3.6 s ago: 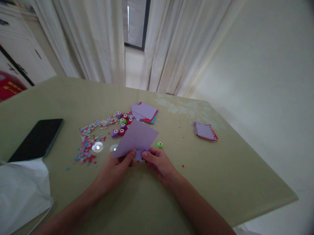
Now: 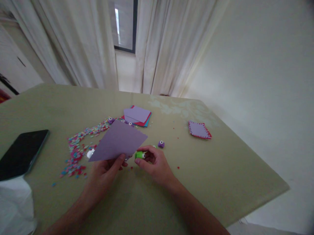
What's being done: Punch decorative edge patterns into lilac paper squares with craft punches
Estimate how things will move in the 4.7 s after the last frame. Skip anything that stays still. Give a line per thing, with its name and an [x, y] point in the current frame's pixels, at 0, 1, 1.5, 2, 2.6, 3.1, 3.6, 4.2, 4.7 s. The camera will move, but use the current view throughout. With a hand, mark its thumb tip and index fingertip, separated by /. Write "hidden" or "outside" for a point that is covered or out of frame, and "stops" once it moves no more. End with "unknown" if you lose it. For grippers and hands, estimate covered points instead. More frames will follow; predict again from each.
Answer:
lilac paper square: [119, 140] [119, 141] [119, 149] [123, 151] [128, 152] [125, 150] [124, 151] [96, 141] [95, 142]
green craft punch: [140, 155] [139, 156] [140, 155] [139, 157] [136, 159] [136, 160] [136, 161] [140, 156] hidden
right hand: [135, 161]/[137, 152] [131, 163]/[138, 150] [132, 162]/[140, 154] [133, 160]/[138, 161] [131, 160]/[133, 166] [131, 160]/[132, 166] [129, 164]/[130, 167] [138, 157]/[138, 154] [133, 148]/[130, 134]

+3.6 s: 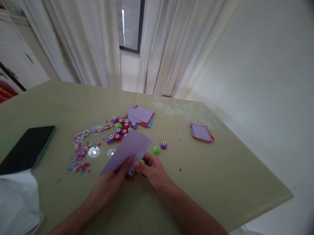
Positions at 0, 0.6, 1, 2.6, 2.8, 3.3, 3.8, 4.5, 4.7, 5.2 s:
lilac paper square: [128, 150] [101, 139] [100, 140] hidden hidden [129, 149] [127, 143] [128, 144] [128, 144] [113, 136]
green craft punch: [140, 161] [142, 156] hidden hidden hidden hidden [151, 148] stops
purple craft punch: hidden hidden [132, 137] [139, 153] [138, 154] [137, 157] hidden hidden hidden [139, 160]
left hand: [133, 158]/[131, 172] [114, 145]/[120, 155] [109, 144]/[117, 148] unknown
right hand: [133, 163]/[134, 166] [141, 157]/[140, 154] [136, 148]/[133, 134] [134, 158]/[141, 151] [133, 159]/[140, 151] [130, 163]/[139, 153] [133, 156]/[136, 163] [132, 158]/[134, 167] [131, 158]/[134, 166] [134, 162]/[135, 158]

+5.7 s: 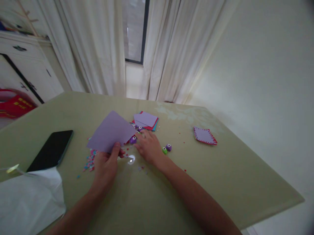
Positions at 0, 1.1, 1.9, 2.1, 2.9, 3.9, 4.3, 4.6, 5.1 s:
lilac paper square: [111, 133] [127, 141] [133, 144] [134, 147] [137, 146] [128, 140] [118, 134] [110, 129] [120, 135]
purple craft punch: [133, 140] [147, 154] [147, 156] [147, 157] [146, 157] [147, 160] stops
green craft punch: hidden hidden hidden hidden hidden hidden [138, 135] [138, 135] [143, 157]
left hand: [121, 142]/[122, 151] [132, 152]/[133, 165] [136, 157]/[135, 165] [136, 158]/[135, 163] [137, 156]/[136, 162] [132, 148]/[132, 157] unknown
right hand: [136, 145]/[135, 134] [145, 154]/[145, 157] [147, 152]/[148, 158] [148, 151]/[148, 159] [146, 153]/[146, 159] [140, 162]/[144, 160] [143, 153]/[141, 150] [139, 139]/[138, 133] [138, 160]/[145, 153]

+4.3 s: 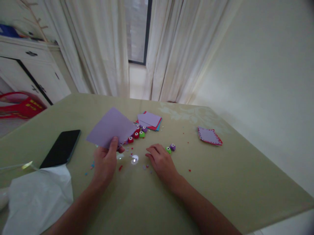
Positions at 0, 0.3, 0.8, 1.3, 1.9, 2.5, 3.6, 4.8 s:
lilac paper square: [123, 133] [115, 129] [125, 134] [135, 143] [139, 146] [138, 146] [141, 146] [136, 144]
green craft punch: [142, 134] [142, 134] [147, 156] [150, 155] [156, 154] [153, 155] [155, 153] [162, 148]
right hand: [147, 152]/[144, 149] [143, 139]/[141, 133] [142, 159]/[149, 152] [149, 157]/[150, 154] [151, 155]/[149, 152] [149, 160]/[148, 154] [153, 151]/[152, 154] [162, 143]/[162, 146]

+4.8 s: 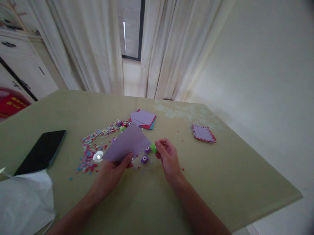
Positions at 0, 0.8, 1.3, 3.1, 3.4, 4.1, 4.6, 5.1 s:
lilac paper square: [127, 144] [121, 138] [119, 136] [113, 135] [112, 135] [107, 133] [106, 133] [94, 128]
green craft punch: [154, 149] [154, 149] [154, 149] [154, 149] [154, 149] [154, 149] [154, 149] [149, 155]
left hand: [132, 154]/[130, 159] [122, 146]/[123, 154] [121, 145]/[121, 155] [114, 143]/[115, 154] [114, 143]/[115, 157] [110, 142]/[111, 153] [109, 140]/[111, 152] [98, 136]/[102, 144]

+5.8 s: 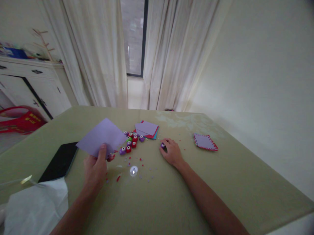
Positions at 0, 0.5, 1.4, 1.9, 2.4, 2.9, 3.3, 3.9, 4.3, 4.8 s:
lilac paper square: [102, 138] [112, 140] [135, 153] [138, 159] [138, 158] [139, 159] [140, 160] [142, 155] [140, 155] [140, 157]
green craft punch: [162, 153] [168, 146] stops
purple craft punch: [158, 149] [165, 143] stops
red craft punch: [129, 149] [130, 151] [155, 162] [158, 161] [156, 163] stops
left hand: [106, 145]/[109, 153] [116, 146]/[118, 155] [142, 164]/[140, 166] [145, 169]/[143, 176] [142, 170]/[142, 174] [143, 170]/[142, 174] [144, 170]/[143, 177] [142, 166]/[140, 171] stops
right hand: [162, 147]/[161, 141] [129, 160]/[129, 150] [150, 166]/[153, 159] [156, 161]/[154, 162] [154, 161]/[154, 167] [154, 161]/[154, 168] [153, 163]/[153, 169] [153, 165]/[155, 166] stops

